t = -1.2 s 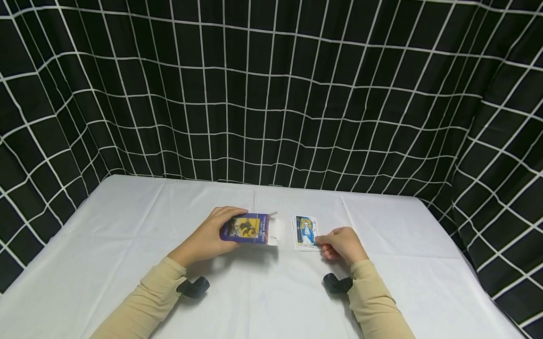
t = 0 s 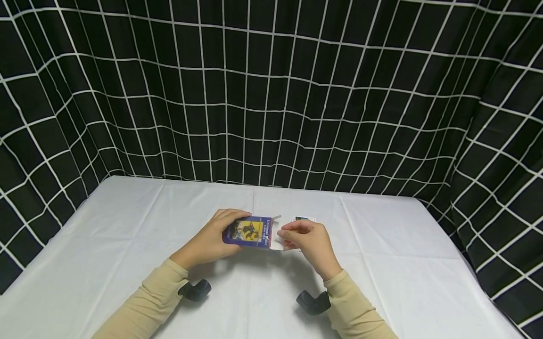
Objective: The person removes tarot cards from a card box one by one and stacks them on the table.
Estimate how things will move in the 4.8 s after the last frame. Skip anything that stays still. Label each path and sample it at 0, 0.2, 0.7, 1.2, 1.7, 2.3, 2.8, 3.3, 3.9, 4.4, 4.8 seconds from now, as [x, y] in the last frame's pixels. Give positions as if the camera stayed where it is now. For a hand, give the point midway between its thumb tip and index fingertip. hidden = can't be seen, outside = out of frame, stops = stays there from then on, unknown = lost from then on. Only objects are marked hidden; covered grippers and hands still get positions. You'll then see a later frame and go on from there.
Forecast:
tarot card with red and yellow figure: hidden hidden hidden [278, 238] [281, 232] [287, 232] [300, 228] [306, 219] [310, 214] [310, 218] [307, 227]
right hand: [291, 226] [290, 227] [288, 229] [289, 229] [302, 221] [312, 218] [328, 215] [335, 214] [334, 220] [331, 224] [326, 232]

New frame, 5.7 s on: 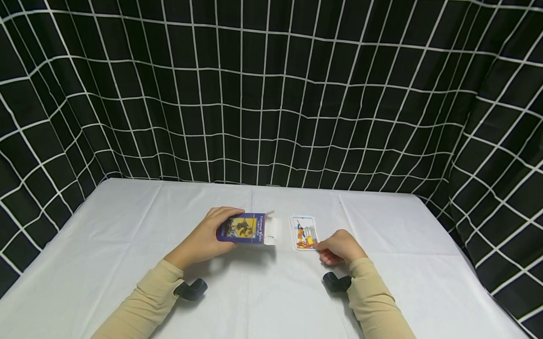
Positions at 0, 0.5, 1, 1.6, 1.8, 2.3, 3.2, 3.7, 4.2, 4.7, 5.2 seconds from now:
right hand: [324, 243] [326, 230] [313, 227] [315, 225] [311, 216] [304, 222] [307, 220] [312, 226] [312, 227] [311, 225] [316, 226]

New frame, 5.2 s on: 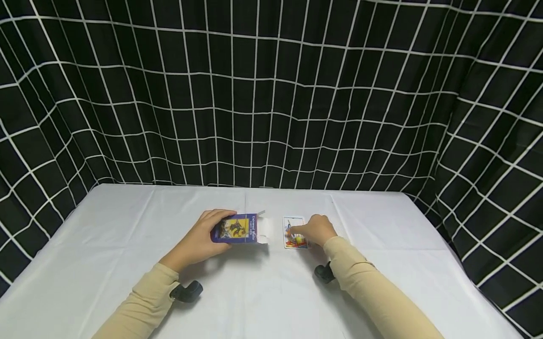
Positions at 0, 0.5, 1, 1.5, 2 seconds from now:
purple tarot card box: [235, 229] [234, 228] [233, 226] [231, 224] [223, 215]
right hand: [309, 226] [306, 230] [305, 228] [319, 215] [337, 203]

